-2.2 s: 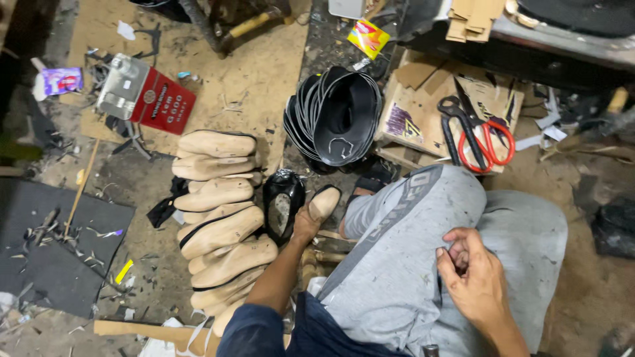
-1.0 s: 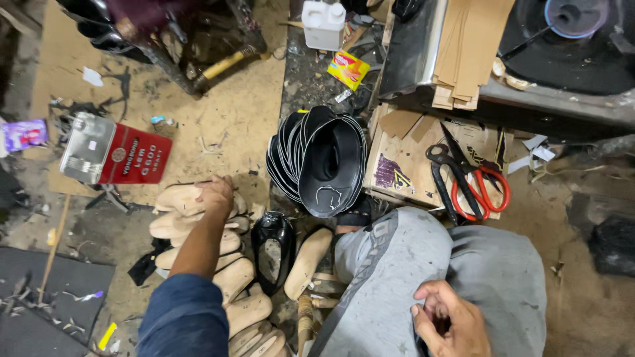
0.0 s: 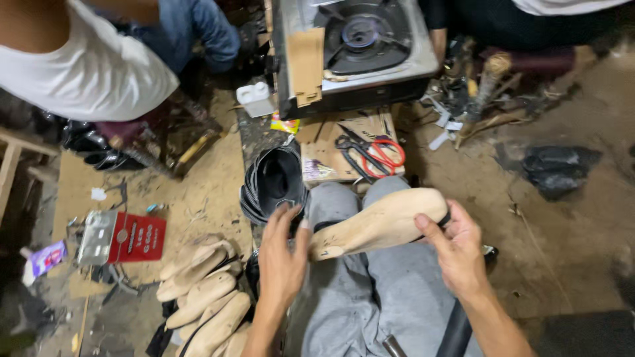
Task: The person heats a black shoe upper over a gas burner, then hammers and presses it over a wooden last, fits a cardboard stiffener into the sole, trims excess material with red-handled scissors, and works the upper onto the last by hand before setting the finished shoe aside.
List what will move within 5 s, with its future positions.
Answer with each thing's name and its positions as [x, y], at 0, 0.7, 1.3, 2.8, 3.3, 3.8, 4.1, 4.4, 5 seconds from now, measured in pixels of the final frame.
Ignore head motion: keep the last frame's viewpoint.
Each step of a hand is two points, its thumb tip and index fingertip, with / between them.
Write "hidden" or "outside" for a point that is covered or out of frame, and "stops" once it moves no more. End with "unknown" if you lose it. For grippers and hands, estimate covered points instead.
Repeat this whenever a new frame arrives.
wooden shoe last with insole: [379, 224] [373, 232] [392, 221] [336, 11] [359, 116] [387, 217] [359, 223] [369, 221] [393, 220]
left hand: [305, 224]/[296, 205] [429, 249]/[433, 194] [331, 232]/[333, 214] [308, 1]/[310, 17] [303, 126]/[312, 121] [357, 237]/[342, 201] [427, 236]/[426, 184] [441, 223]/[446, 164] [273, 205]/[263, 209]
right hand: [422, 217]/[422, 201] [422, 231]/[426, 214] [454, 209]/[440, 205] [391, 237]/[386, 229] [438, 203]/[427, 190] [423, 211]/[418, 206] [427, 220]/[425, 204] [443, 209]/[436, 209] [464, 203]/[464, 189]

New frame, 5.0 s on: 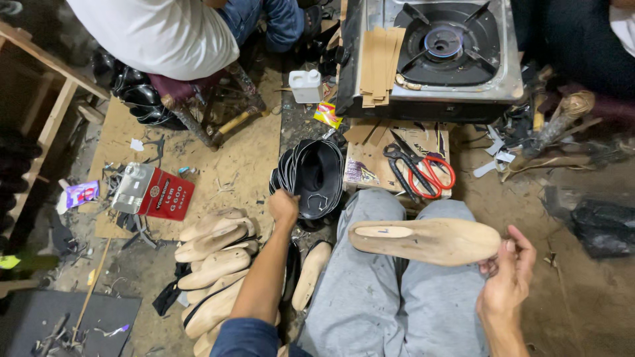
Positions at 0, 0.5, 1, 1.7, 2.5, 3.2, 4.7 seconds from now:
wooden shoe last with insole: [427, 241] [414, 234] stops
black shoe upper: [317, 178] [314, 160] [330, 159] [309, 165] [453, 205] [431, 193] [432, 15]
left hand: [301, 195]/[291, 196] [299, 166]/[301, 170] [336, 190]/[325, 187] [340, 210]/[334, 187] [357, 233]/[350, 214] [341, 207]/[333, 191] [406, 8]/outside
right hand: [508, 243]/[510, 228] [489, 225]/[501, 211] [326, 160]/[331, 163] [323, 148]/[316, 140] [484, 172]/[442, 164] [522, 215]/[520, 204] [467, 266]/[459, 254]

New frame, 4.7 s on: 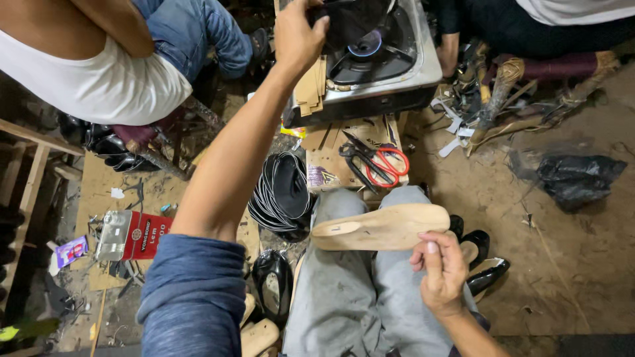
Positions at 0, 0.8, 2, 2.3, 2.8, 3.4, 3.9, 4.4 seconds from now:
black shoe upper: [352, 20] [337, 29] [370, 34] [414, 177] [387, 199] [386, 214] [380, 208] [286, 223]
left hand: [325, 19]/[317, 4] [318, 21]/[299, 15] [321, 45]/[318, 29] [323, 186]/[323, 172] [296, 232]/[295, 207] [301, 235]/[301, 215] [291, 290]/[300, 247] [284, 241]/[281, 243]
right hand: [431, 245]/[422, 235] [435, 231]/[427, 225] [430, 221]/[422, 215] [501, 173]/[459, 159] [447, 179]/[436, 174] [439, 194]/[428, 198] [450, 192]/[441, 189] [378, 135]/[378, 136]

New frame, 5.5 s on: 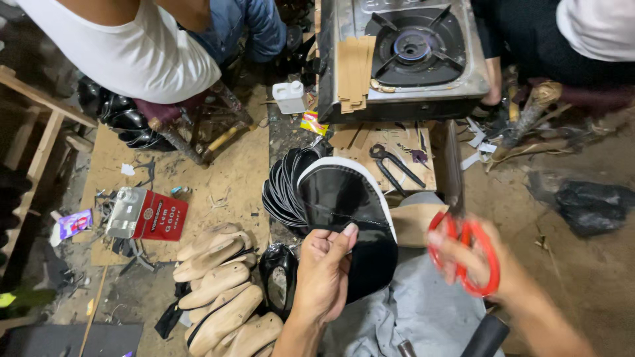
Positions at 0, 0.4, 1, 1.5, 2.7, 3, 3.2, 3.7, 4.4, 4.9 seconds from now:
black shoe upper: [347, 223] [362, 224] [366, 231] [375, 241] [354, 230] [340, 213] [329, 205] [339, 218] [340, 218] [344, 221]
red-handled scissors: [460, 233] [426, 283] [425, 284] [431, 275] [430, 273] [428, 284] [427, 290] [427, 282] [424, 279] [421, 274]
left hand: [349, 229]/[344, 235] [368, 235]/[365, 241] [368, 239]/[367, 250] [377, 254]/[373, 264] [358, 243]/[344, 254] [345, 220]/[347, 220] [340, 206]/[316, 219] [358, 235]/[355, 232] [362, 243]/[354, 240] [369, 246]/[360, 245]
right hand: [438, 239]/[445, 246] [415, 303]/[402, 243] [424, 298]/[397, 283] [435, 297]/[397, 268] [441, 300]/[414, 291] [434, 295]/[424, 305] [440, 308]/[418, 309] [433, 306]/[411, 294] [427, 303]/[407, 289] [412, 288]/[413, 298]

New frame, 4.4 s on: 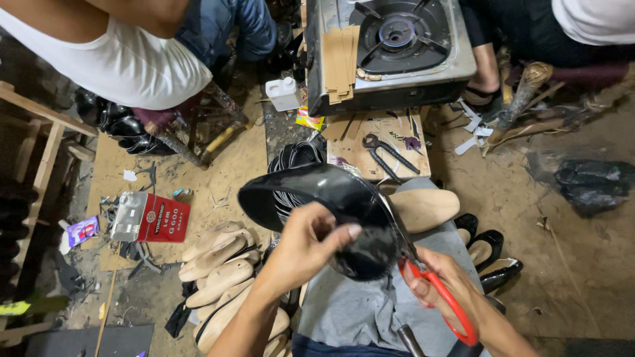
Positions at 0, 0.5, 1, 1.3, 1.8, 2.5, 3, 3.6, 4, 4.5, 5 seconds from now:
black shoe upper: [332, 208] [336, 210] [291, 211] [292, 214] [410, 170] [360, 23] [389, 31] [445, 192] [424, 203] [436, 182] [421, 186]
red-handled scissors: [417, 263] [416, 259] [447, 165] [399, 154] [405, 151] stops
left hand: [355, 231]/[347, 229] [362, 233]/[353, 233] [285, 244]/[285, 226] [294, 232]/[290, 224] [356, 253]/[337, 240] [348, 49]/[339, 32] [363, 57]/[358, 38] [354, 215]/[358, 202] [338, 231]/[337, 208] [318, 211]/[327, 190] [301, 220]/[302, 199]
right hand: [419, 285]/[403, 275] [407, 272]/[410, 283] [451, 177]/[467, 168] [402, 162]/[409, 148] [443, 132]/[419, 118] [417, 259]/[411, 250] [413, 257]/[408, 250] [521, 198]/[503, 186] [499, 192]/[488, 184] [517, 176]/[508, 175] [506, 176]/[503, 182]

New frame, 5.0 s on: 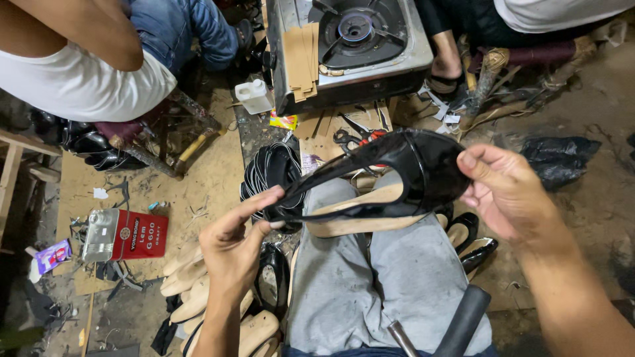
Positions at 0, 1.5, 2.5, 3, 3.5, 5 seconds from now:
wooden shoe last with insole: [365, 212] [365, 212] [365, 212] [381, 235] [370, 223] [287, 179]
black shoe upper: [389, 176] [398, 222] [401, 229] [387, 230] [396, 229] [307, 179]
black metal pincers: [346, 142] [346, 142] [346, 142] [346, 142] [346, 142] [349, 104]
left hand: [274, 220]/[273, 200] [341, 258]/[341, 236] [347, 269]/[342, 241] [319, 266]/[316, 243] [376, 274]/[361, 229] [295, 165]/[285, 141]
right hand: [469, 159]/[466, 165] [472, 206]/[472, 207] [471, 208]/[472, 210] [455, 213]/[457, 217] [451, 219]/[447, 222] [343, 111]/[352, 107]

